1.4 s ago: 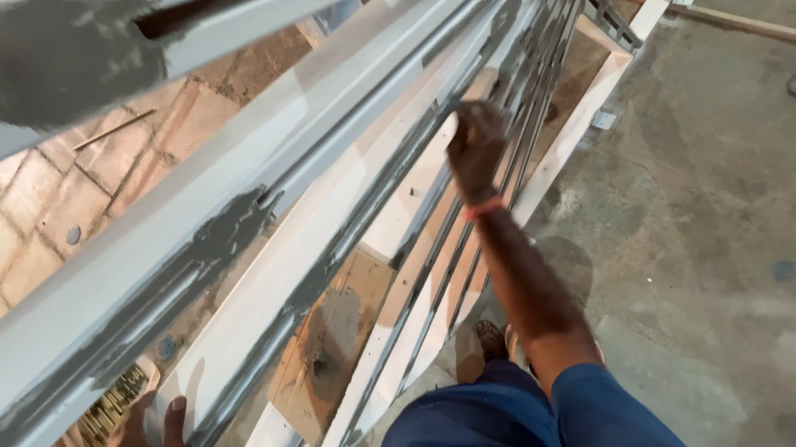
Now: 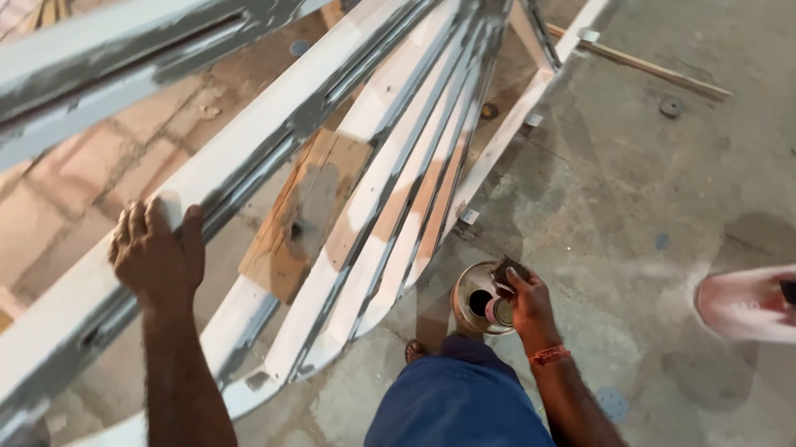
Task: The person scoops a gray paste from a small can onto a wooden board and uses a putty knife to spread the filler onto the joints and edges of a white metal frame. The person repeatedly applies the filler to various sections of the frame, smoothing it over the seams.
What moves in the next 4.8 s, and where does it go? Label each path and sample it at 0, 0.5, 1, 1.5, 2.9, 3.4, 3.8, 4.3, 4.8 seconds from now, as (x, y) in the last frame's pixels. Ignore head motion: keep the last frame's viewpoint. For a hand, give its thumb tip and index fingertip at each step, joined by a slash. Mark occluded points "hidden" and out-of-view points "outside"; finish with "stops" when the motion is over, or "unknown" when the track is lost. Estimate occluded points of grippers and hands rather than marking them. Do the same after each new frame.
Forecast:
wooden board with gray paste: (306, 214) (306, 214) (306, 214) (306, 214) (396, 396) (376, 423) (414, 409) (395, 424) (400, 422)
small flat putty knife: (509, 273) (575, 250) (585, 253) (592, 255) (538, 279) (521, 268) (526, 304) (508, 339) (488, 383)
left hand: (193, 213)/(158, 209) (368, 311)/(334, 314) (375, 299)/(372, 296) (303, 254)/(323, 242) (392, 426)/(379, 418) outside outside outside outside
right hand: (511, 269)/(508, 263) (579, 246)/(573, 239) (588, 249)/(582, 242) (596, 250)/(590, 243) (533, 269)/(531, 274) (520, 267)/(514, 263) (527, 302)/(520, 296) (508, 337)/(503, 336) (490, 382)/(484, 378)

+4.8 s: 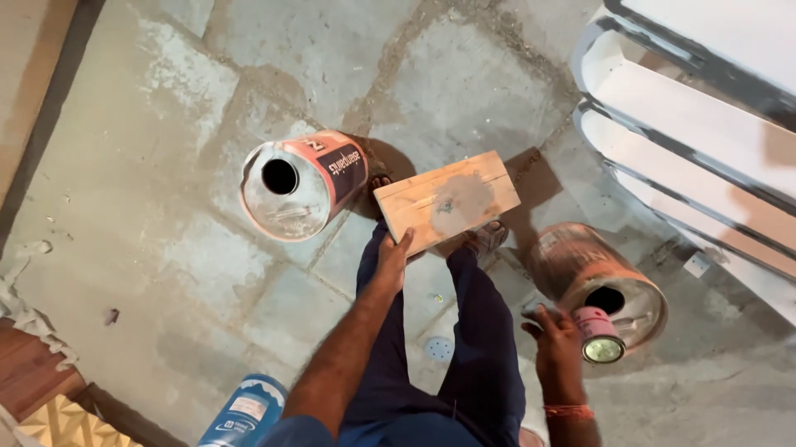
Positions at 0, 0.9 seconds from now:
wooden board with gray paste: (448, 201) (300, 143)
small flat putty knife: (537, 307) (518, 228)
left hand: (410, 230)/(412, 225) (299, 210)/(276, 215)
right hand: (542, 310)/(539, 302) (520, 228)/(520, 223)

